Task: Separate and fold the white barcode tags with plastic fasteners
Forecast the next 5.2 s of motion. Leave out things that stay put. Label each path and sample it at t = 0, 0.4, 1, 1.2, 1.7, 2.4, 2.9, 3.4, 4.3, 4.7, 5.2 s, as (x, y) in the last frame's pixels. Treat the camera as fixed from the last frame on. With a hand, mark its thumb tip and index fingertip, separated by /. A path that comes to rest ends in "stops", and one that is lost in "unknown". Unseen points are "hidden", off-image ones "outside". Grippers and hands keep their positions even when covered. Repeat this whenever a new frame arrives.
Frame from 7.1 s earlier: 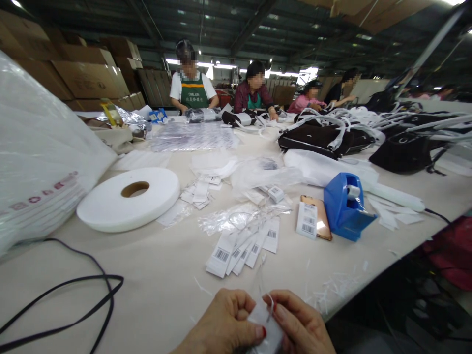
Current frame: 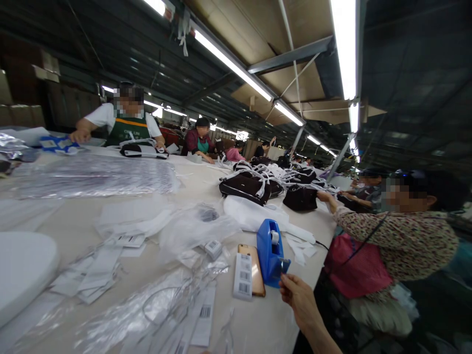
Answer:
right hand: (281, 269)/(281, 280) (277, 316)/(281, 325) outside outside outside outside outside outside outside outside outside

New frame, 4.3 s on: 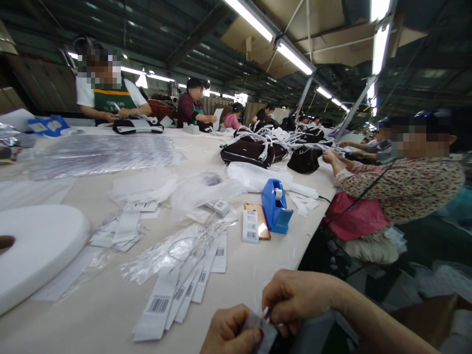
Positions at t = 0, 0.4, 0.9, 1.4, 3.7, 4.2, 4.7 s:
white barcode tag in clear sleeve: (260, 332) (260, 333) (261, 332) (257, 329) (250, 303) (258, 249) (267, 208)
left hand: (264, 330)/(260, 341) (264, 333)/(269, 338) (263, 336)/(266, 339) (260, 329)/(261, 332) unknown
right hand: (278, 322)/(267, 332) (259, 306)/(265, 322) (270, 309)/(256, 306) (278, 313)/(257, 301) (253, 297)/(254, 310) (261, 247)/(260, 254) (269, 203)/(268, 206)

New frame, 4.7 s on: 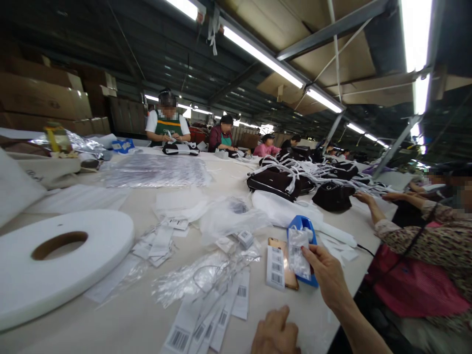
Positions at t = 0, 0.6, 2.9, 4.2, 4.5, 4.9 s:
white barcode tag in clear sleeve: (299, 252) (297, 268) (282, 259) stops
left hand: (300, 345)/(299, 318) (288, 280)/(276, 255) (141, 300)/(148, 288) (153, 301)/(165, 288) (136, 297)/(145, 284) (137, 294)/(143, 284)
right hand: (302, 247)/(299, 249) (304, 260)/(300, 259) (173, 265)/(173, 263) (133, 277)/(120, 276) (176, 279)/(174, 278) (169, 283)/(168, 286)

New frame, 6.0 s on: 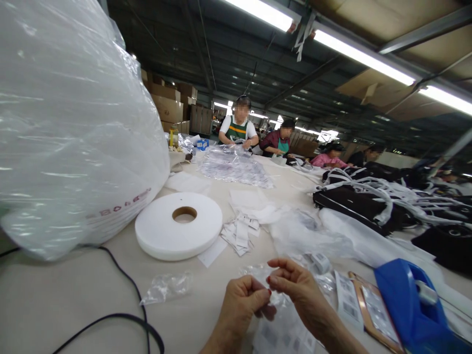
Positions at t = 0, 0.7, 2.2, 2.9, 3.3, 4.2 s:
white barcode tag with plastic fastener: (267, 334) (267, 334) (267, 334) (267, 334) (270, 333) (279, 326)
small clear plastic bag: (270, 301) (262, 288) (282, 329) (260, 297) (262, 306) outside
left hand: (271, 288)/(266, 298) (255, 271)/(248, 289) (288, 315)/(283, 322) (261, 287)/(256, 298) (266, 295)/(262, 306) outside
right hand: (270, 277)/(270, 265) (269, 277)/(273, 267) (283, 303)/(290, 315) (300, 312)/(288, 300) (294, 308)/(278, 303) (305, 264)/(297, 264)

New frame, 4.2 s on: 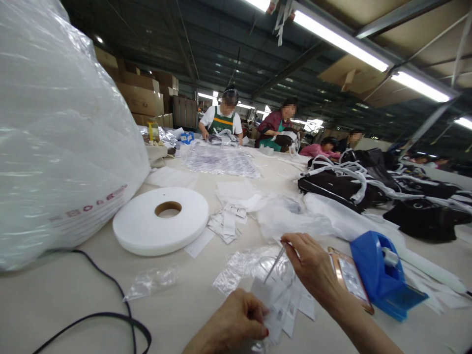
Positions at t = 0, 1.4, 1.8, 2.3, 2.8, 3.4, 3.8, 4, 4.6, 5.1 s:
white barcode tag with plastic fastener: (260, 300) (262, 299) (267, 306) (282, 330) (277, 311) (267, 284) (280, 293) stops
small clear plastic bag: (262, 336) (267, 334) (255, 332) (275, 347) (275, 335) (279, 311) (288, 322) (290, 327) (288, 329) (286, 330)
left hand: (265, 337)/(260, 332) (263, 341)/(261, 334) (259, 325)/(254, 320) (281, 350)/(277, 336) (276, 332)/(270, 324) (272, 311)/(263, 310) (279, 329)/(269, 326) (285, 334)/(272, 329) unknown
right hand: (285, 243)/(279, 244) (287, 249)/(274, 247) (290, 259)/(277, 255) (298, 257)/(280, 253) (309, 229)/(300, 225) (303, 282)/(301, 290) (285, 267)/(269, 272) (288, 264)/(273, 262) (292, 253)/(277, 259) (282, 264)/(278, 255)

